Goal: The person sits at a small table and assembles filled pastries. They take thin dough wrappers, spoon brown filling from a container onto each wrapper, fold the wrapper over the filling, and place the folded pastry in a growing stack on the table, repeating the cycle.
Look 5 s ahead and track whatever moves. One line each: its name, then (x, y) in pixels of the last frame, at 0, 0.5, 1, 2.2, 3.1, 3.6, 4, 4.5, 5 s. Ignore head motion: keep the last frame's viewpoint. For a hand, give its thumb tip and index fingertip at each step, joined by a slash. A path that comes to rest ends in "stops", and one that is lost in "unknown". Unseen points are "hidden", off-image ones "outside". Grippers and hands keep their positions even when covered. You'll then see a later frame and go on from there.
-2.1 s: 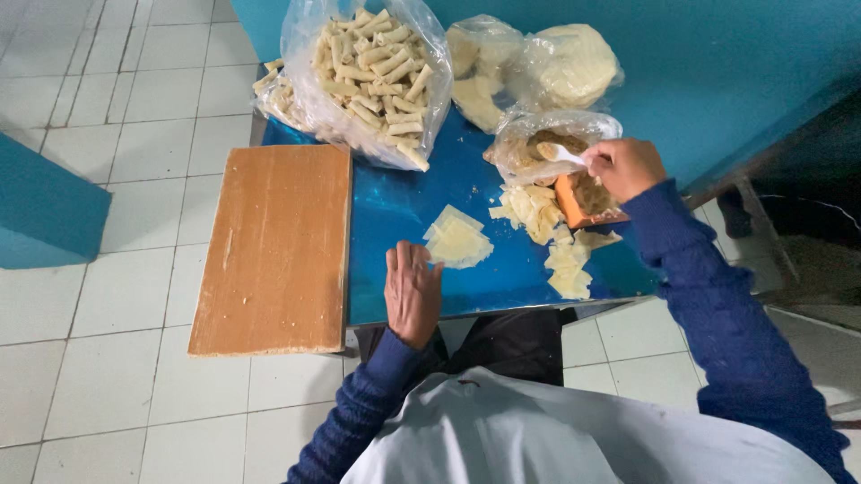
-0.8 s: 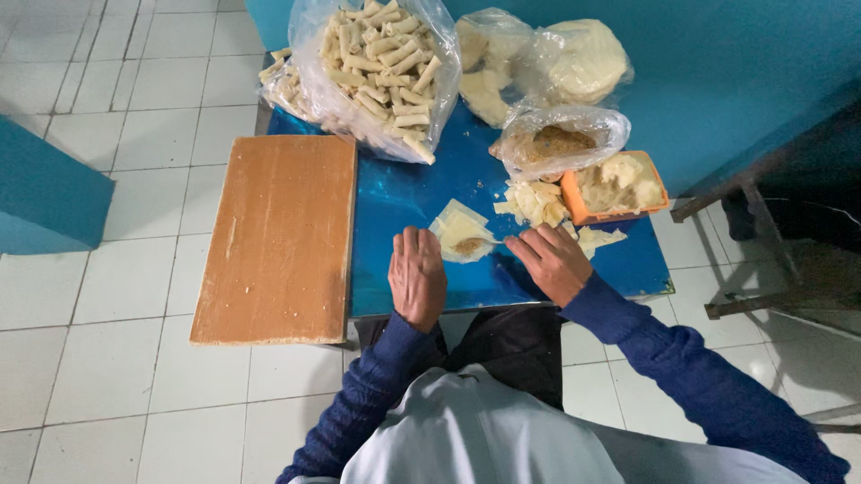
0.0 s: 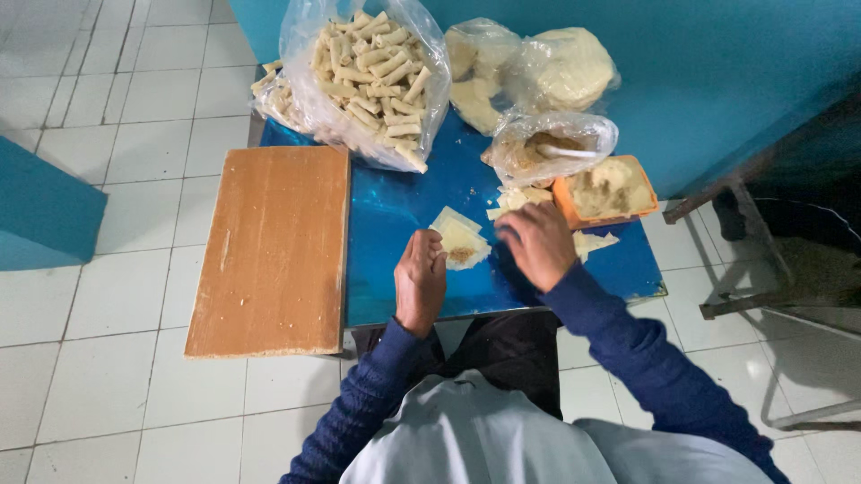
thin dough wrapper: (459, 247) (458, 252) (460, 253) (458, 247) (458, 245) (456, 237) (456, 218) hidden hidden
left hand: (442, 252)/(437, 237) (445, 252)/(436, 235) (451, 262)/(447, 242) (455, 252)/(456, 247) (455, 245)/(448, 243) (446, 268)/(451, 249) (441, 275)/(451, 248) (441, 273)/(451, 248) (447, 270)/(449, 250)
right hand: (503, 234)/(502, 226) (485, 249)/(487, 241) (481, 256)/(477, 249) (467, 252)/(465, 244) (464, 246)/(465, 235) (478, 240)/(456, 213) (460, 225)/(444, 187) (466, 66)/(471, 16) (556, 146)/(573, 149)

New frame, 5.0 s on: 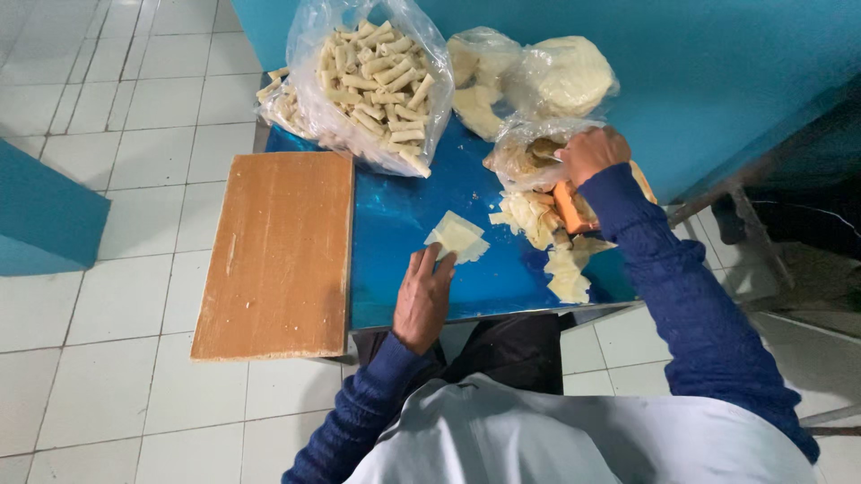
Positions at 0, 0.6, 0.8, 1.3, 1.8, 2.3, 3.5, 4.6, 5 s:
white plastic spoon: (549, 157) (549, 163) (551, 156) (544, 189) (478, 241) (474, 245) hidden (551, 156) (551, 156)
left hand: (451, 274)/(453, 254) (450, 271)/(450, 252) (443, 265)/(430, 253) (439, 255)/(429, 248) (441, 249)/(437, 248) (443, 252)/(433, 237) (457, 260)/(448, 236) (461, 268)/(456, 242) (460, 270)/(455, 242)
right hand: (558, 151)/(574, 154) (561, 151)/(557, 155) (564, 150)/(562, 151) (563, 192)/(562, 186) (498, 241)/(495, 238) (505, 250)/(493, 238) (499, 238)/(497, 227) (480, 245)/(474, 220) (473, 251)/(473, 241)

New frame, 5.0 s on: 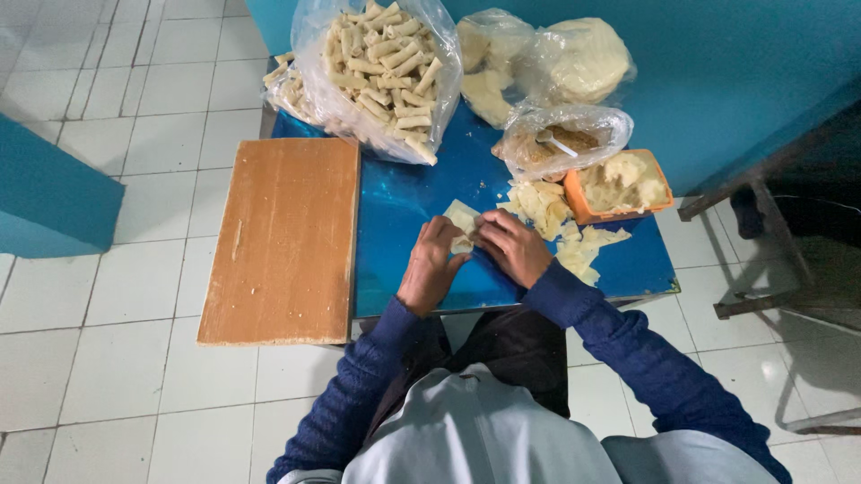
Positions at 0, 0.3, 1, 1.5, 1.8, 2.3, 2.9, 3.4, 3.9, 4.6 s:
thin dough wrapper: (463, 230) (461, 223) (459, 228) (458, 227) (458, 225) (457, 221) (459, 205) (457, 100) hidden hidden
thin dough wrapper: hidden hidden hidden hidden hidden hidden (464, 224) (464, 224) (476, 219) (468, 262)
small dough wrapper scrap: hidden hidden hidden hidden hidden hidden hidden hidden (576, 217) (545, 247)
left hand: (465, 260)/(461, 232) (454, 238)/(459, 237) (453, 234)/(456, 233) (452, 228)/(451, 222) (451, 237)/(451, 222) (445, 230)/(446, 214) (443, 248)/(455, 227) (451, 228)/(439, 213) (470, 218)/(465, 209) (443, 266)/(438, 251)
right hand: (479, 241)/(479, 231) (472, 222)/(476, 220) (471, 235)/(468, 229) (467, 229)/(469, 223) (467, 226)/(465, 220) (477, 232)/(465, 219) (470, 205)/(447, 167) (482, 104)/(483, 65) (586, 213)/(578, 209) (564, 245)/(553, 251)

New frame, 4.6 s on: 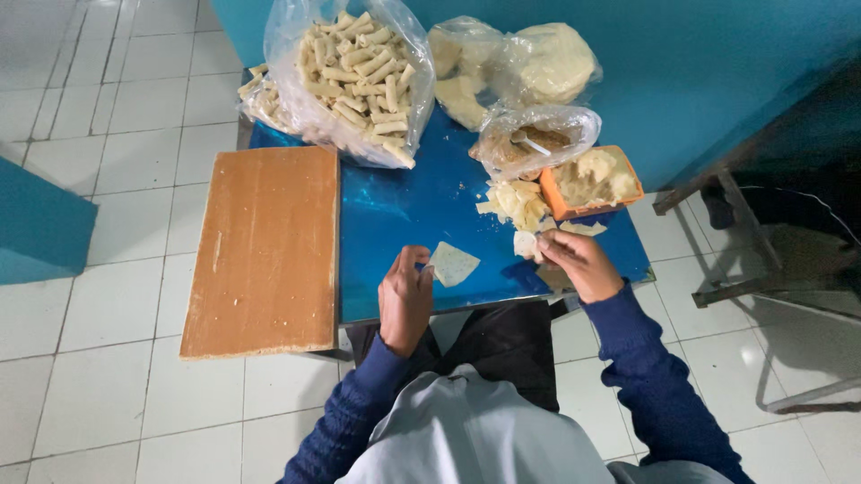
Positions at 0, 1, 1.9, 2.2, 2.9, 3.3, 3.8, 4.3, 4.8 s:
white plastic spoon: (533, 144) (533, 144) (527, 143) (543, 139) (478, 258) (471, 264) (462, 267) (467, 270) (555, 134)
small dough wrapper scrap: (526, 245) (453, 262) hidden hidden hidden hidden hidden hidden hidden
right hand: (544, 242)/(535, 249) (504, 253)/(470, 244) (540, 143)/(534, 145) (559, 138)/(559, 140) (498, 257)/(498, 254) (504, 265)/(492, 257) (507, 271)/(489, 260) (511, 274)/(495, 264) (572, 140)/(577, 136)

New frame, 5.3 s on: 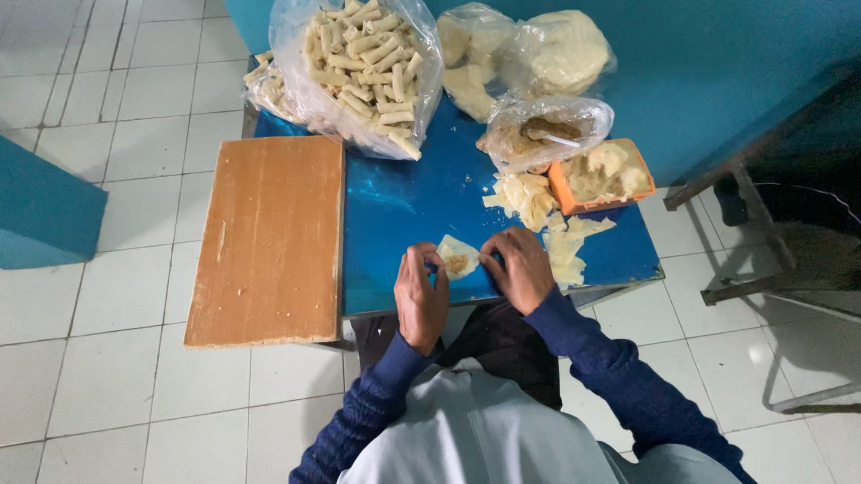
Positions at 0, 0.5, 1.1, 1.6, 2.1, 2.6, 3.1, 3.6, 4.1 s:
thin dough wrapper: (457, 258) (458, 258) (457, 253) (456, 252) (452, 254) (449, 254) (449, 253) (447, 248) (444, 239)
left hand: (440, 264)/(434, 255) (451, 267)/(447, 248) (455, 269)/(458, 255) (451, 248)/(444, 246) (454, 264)/(451, 256) (452, 271)/(450, 252) (450, 265)/(444, 251) (447, 256)/(444, 247) (434, 243)/(437, 233)
right hand: (484, 256)/(489, 251) (480, 263)/(468, 252) (468, 249)/(471, 246) (466, 258)/(461, 248) (461, 255)/(461, 249) (458, 258)/(459, 252) (461, 256)/(462, 245) (463, 252)/(459, 239) (456, 246)/(449, 233)

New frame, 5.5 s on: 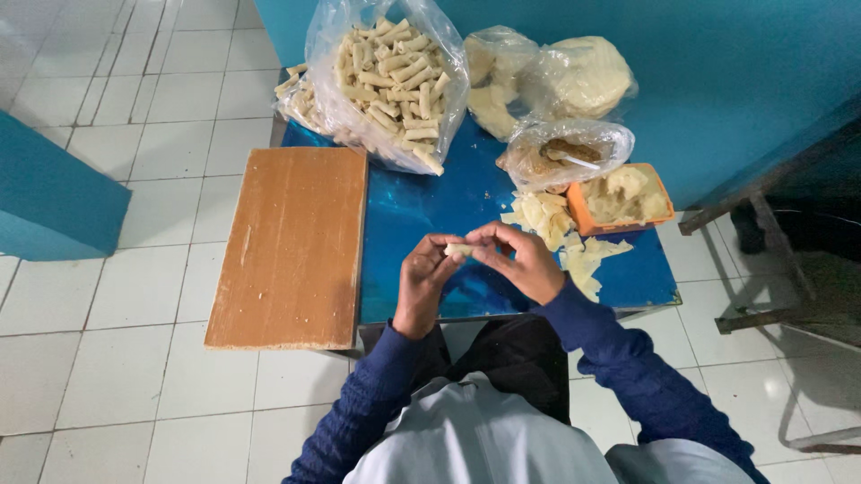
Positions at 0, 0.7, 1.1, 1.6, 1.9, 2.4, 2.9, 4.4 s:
thin dough wrapper: (459, 250) (417, 81) hidden hidden hidden hidden hidden hidden
left hand: (459, 255)/(458, 244) (439, 251)/(449, 269) (476, 277)/(471, 255) (480, 270)/(479, 267) (480, 277)/(479, 265) (481, 279)/(481, 270) (481, 272)/(481, 265) (434, 250)/(435, 238)
right hand: (478, 253)/(474, 242) (462, 100)/(447, 87) (516, 216)/(513, 187) (498, 84)/(502, 70) (497, 78)/(499, 58) (498, 108)/(499, 59) (521, 58)/(517, 37) (452, 129)/(455, 109)

